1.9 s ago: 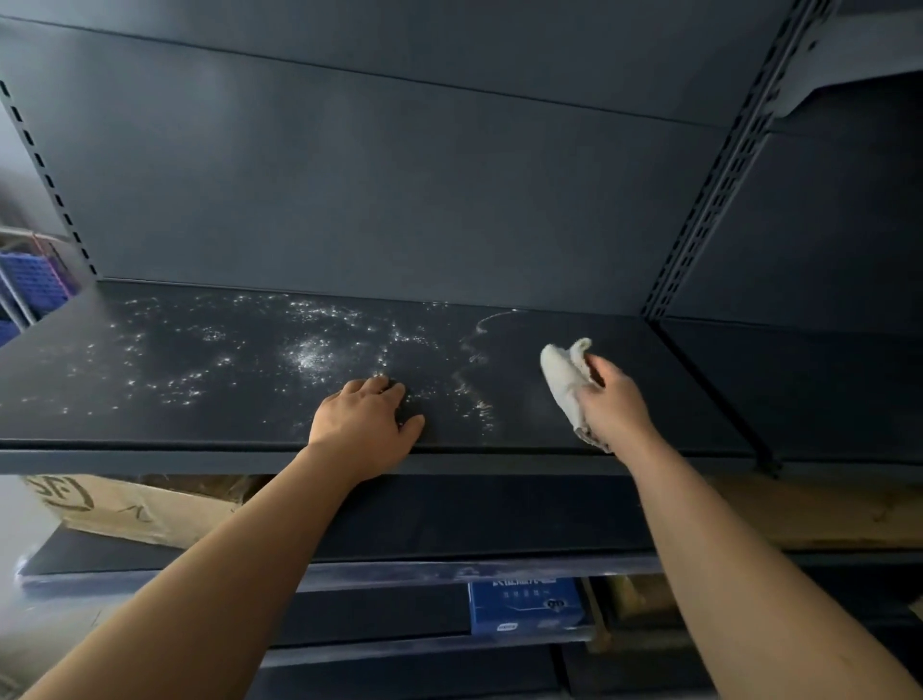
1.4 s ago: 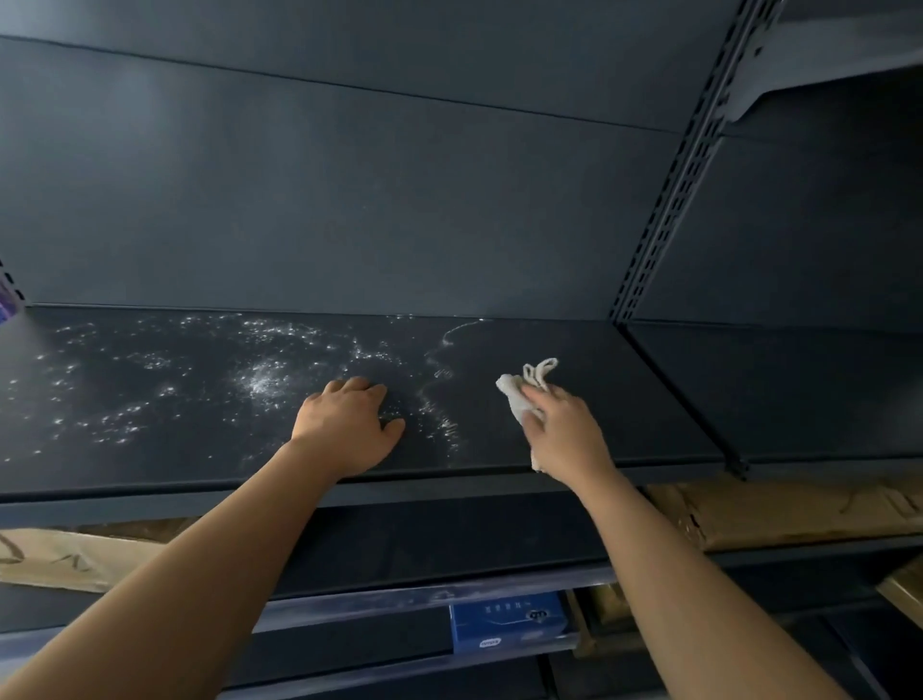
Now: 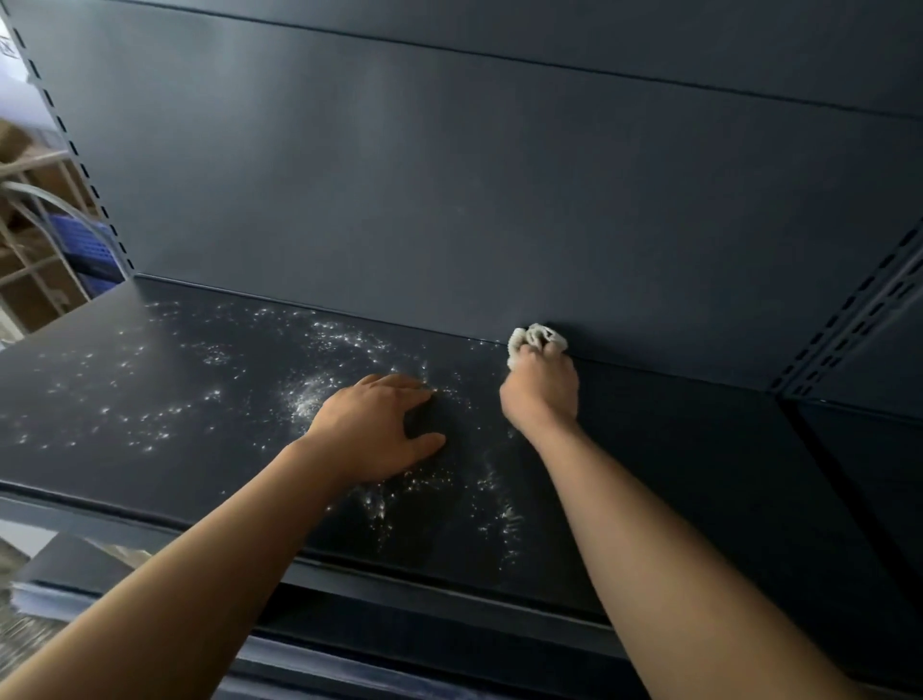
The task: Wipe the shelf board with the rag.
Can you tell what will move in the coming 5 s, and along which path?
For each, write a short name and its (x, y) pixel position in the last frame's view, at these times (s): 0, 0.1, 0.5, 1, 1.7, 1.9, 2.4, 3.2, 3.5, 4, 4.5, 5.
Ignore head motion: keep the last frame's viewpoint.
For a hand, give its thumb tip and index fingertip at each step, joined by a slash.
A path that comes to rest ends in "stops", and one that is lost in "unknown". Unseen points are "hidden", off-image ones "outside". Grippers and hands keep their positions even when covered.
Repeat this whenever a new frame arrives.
off-white ribbed rag: (535, 343) (483, 338) (552, 365) (398, 407) (376, 446) (440, 449) (483, 389) (429, 323) (272, 342) (349, 353) (411, 412) (303, 404)
left hand: (447, 432)/(437, 380) (435, 430)/(422, 380) (384, 437)/(383, 383) (299, 475)/(320, 410) (259, 473)/(288, 415) (261, 465)/(290, 413) (265, 434)/(286, 391) (234, 398)/(241, 359) (223, 407)/(224, 366) (143, 431)/(155, 386) (97, 449)/(127, 400) (86, 455)/(123, 400)
right hand: (523, 375)/(529, 358) (482, 367)/(478, 349) (550, 380)/(541, 360) (399, 425)/(395, 397) (377, 480)/(371, 430) (452, 477)/(452, 415) (471, 424)/(476, 392) (413, 359)/(427, 336) (302, 351)/(265, 332) (353, 384)/(352, 359) (402, 435)/(381, 422) (302, 414)/(291, 379)

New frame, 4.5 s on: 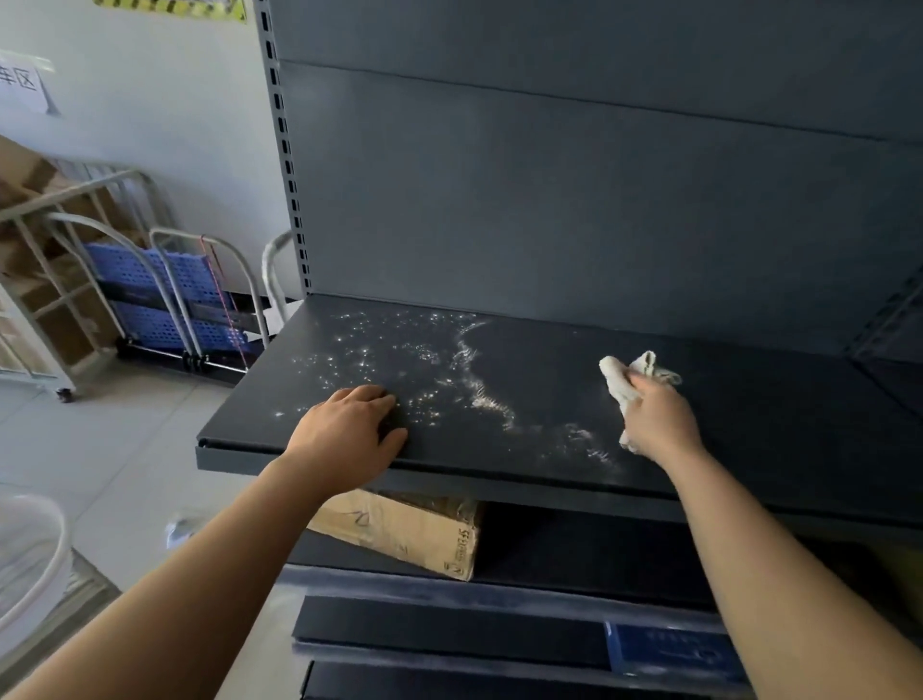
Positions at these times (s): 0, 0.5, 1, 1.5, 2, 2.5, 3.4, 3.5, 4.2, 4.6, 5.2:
off-white ribbed rag: (630, 381) (559, 379) (501, 410) (595, 396) (610, 370) (567, 344) (535, 351) (538, 358) (556, 400) (396, 400) (440, 402)
left hand: (408, 425)/(398, 389) (405, 430)/(397, 389) (403, 431)/(397, 390) (420, 401)/(412, 373) (432, 372)/(422, 347) (415, 369)/(403, 345) (373, 384)/(365, 355) (369, 388)/(363, 357) (343, 417)/(346, 383) (330, 420)/(335, 390) (359, 406)/(363, 376)
right hand: (626, 399)/(601, 392) (564, 386)/(541, 362) (514, 425)/(497, 392) (615, 385)/(615, 342) (634, 355)/(625, 340) (574, 336)/(586, 321) (535, 343)/(536, 329) (542, 352)/(543, 335) (562, 394)/(562, 369) (415, 410)/(406, 367) (462, 397)/(451, 363)

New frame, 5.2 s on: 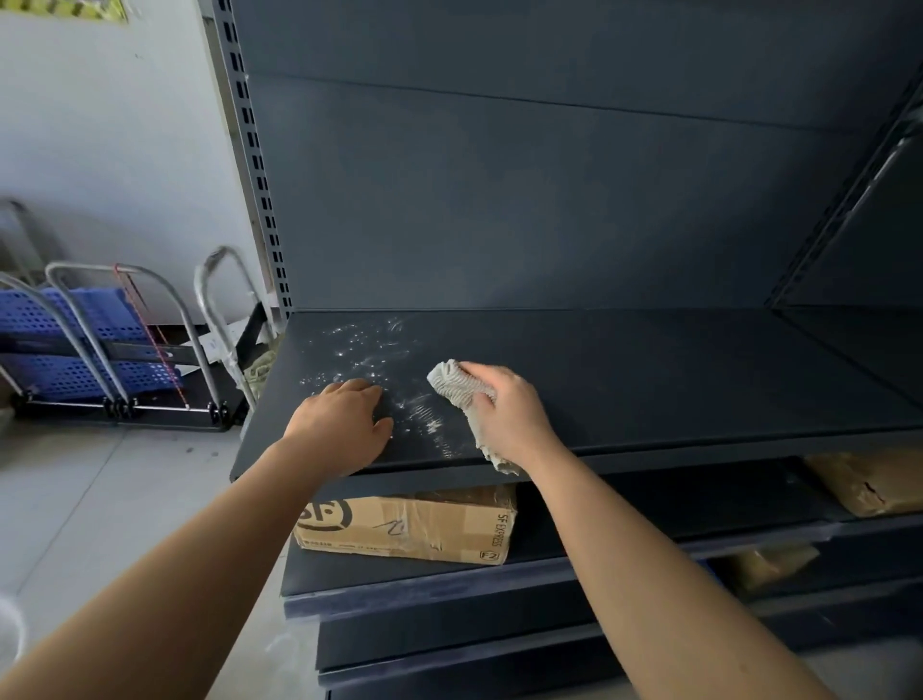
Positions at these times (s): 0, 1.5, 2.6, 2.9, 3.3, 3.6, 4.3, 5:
off-white ribbed rag: (464, 398) (377, 324) (346, 356) (389, 348) (378, 384) (503, 370) (417, 404) (302, 405)
left hand: (391, 415)/(382, 386) (337, 400)/(312, 371) (308, 428)/(277, 409) (303, 439)/(281, 446) (298, 447)/(283, 449) (293, 453)/(280, 452) (283, 471)/(275, 464) (280, 471)/(272, 458)
right hand: (486, 390)/(467, 360) (392, 318)/(371, 300) (361, 348)/(329, 332) (397, 340)/(366, 320) (394, 378)/(361, 357) (517, 367)/(494, 338) (433, 398)/(422, 346) (317, 399)/(276, 378)

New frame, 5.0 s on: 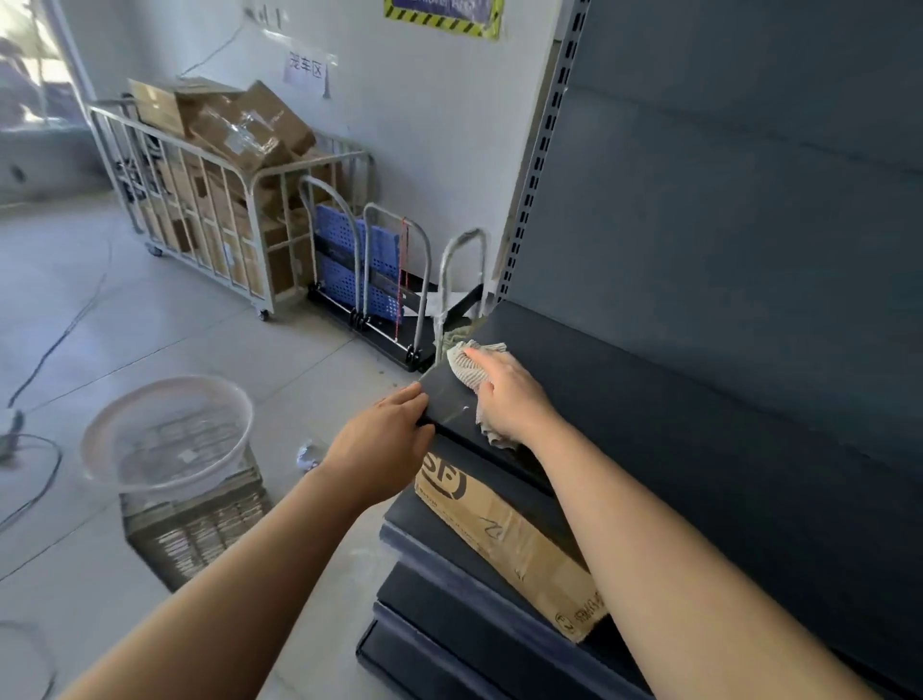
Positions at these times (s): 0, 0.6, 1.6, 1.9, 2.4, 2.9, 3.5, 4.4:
off-white ribbed rag: (475, 377) (550, 440) (433, 307) (443, 320) (512, 392) (446, 300) (548, 330) (493, 329)
left hand: (434, 418)/(433, 405) (442, 423)/(435, 410) (428, 422)/(424, 406) (424, 422)/(418, 410) (422, 414)/(417, 416) (423, 408)/(422, 411) (421, 411)/(420, 411) (418, 411)/(422, 402)
right hand: (488, 379)/(467, 345) (570, 440)/(540, 440) (461, 316)/(431, 294) (474, 323)/(434, 313) (533, 392)/(506, 391) (476, 296)/(439, 283) (557, 319)/(555, 300) (498, 345)/(488, 321)

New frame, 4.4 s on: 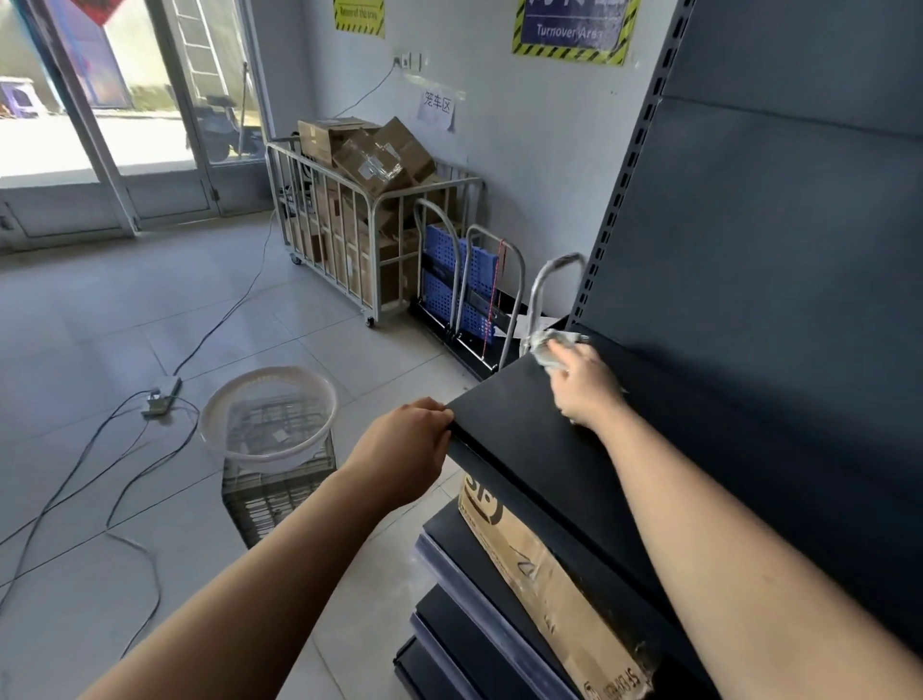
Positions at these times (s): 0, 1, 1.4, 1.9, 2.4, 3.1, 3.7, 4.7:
off-white ribbed rag: (555, 351) (673, 584) (592, 458) (672, 423) outside outside (821, 676) (766, 509)
left hand: (452, 421)/(461, 414) (435, 445)/(450, 443) (497, 440)/(490, 451) (595, 443)/(586, 448) (666, 492)/(660, 462) (548, 504)/(566, 482) (608, 541)/(591, 535) (500, 465)/(482, 462)
right hand: (558, 368)/(552, 343) (713, 613)/(670, 590) (598, 488)/(579, 440) (660, 449)/(642, 402) outside outside outside/(795, 629) (720, 517)/(728, 476)

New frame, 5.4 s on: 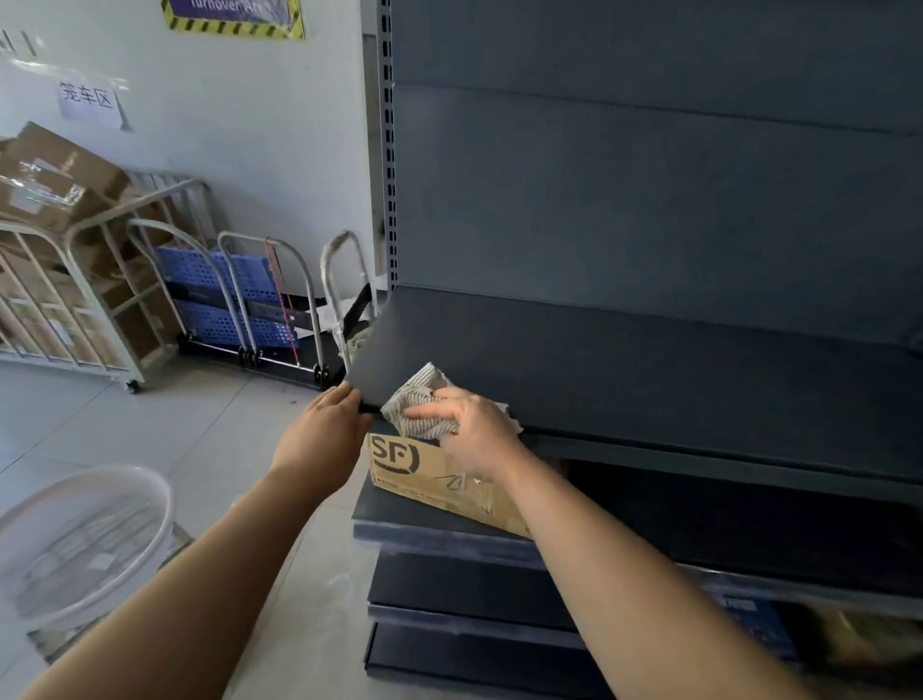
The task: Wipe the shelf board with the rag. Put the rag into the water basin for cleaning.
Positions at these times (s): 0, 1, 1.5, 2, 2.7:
off-white ribbed rag: (425, 404) (213, 448) (33, 449) outside (48, 523)
left hand: (367, 412)/(363, 417) (164, 459)/(176, 442) outside outside (4, 550)/(7, 544)
right hand: (454, 434)/(406, 409) (252, 456)/(220, 425) (92, 436)/(83, 425) (29, 438)/outside (74, 498)/(69, 492)

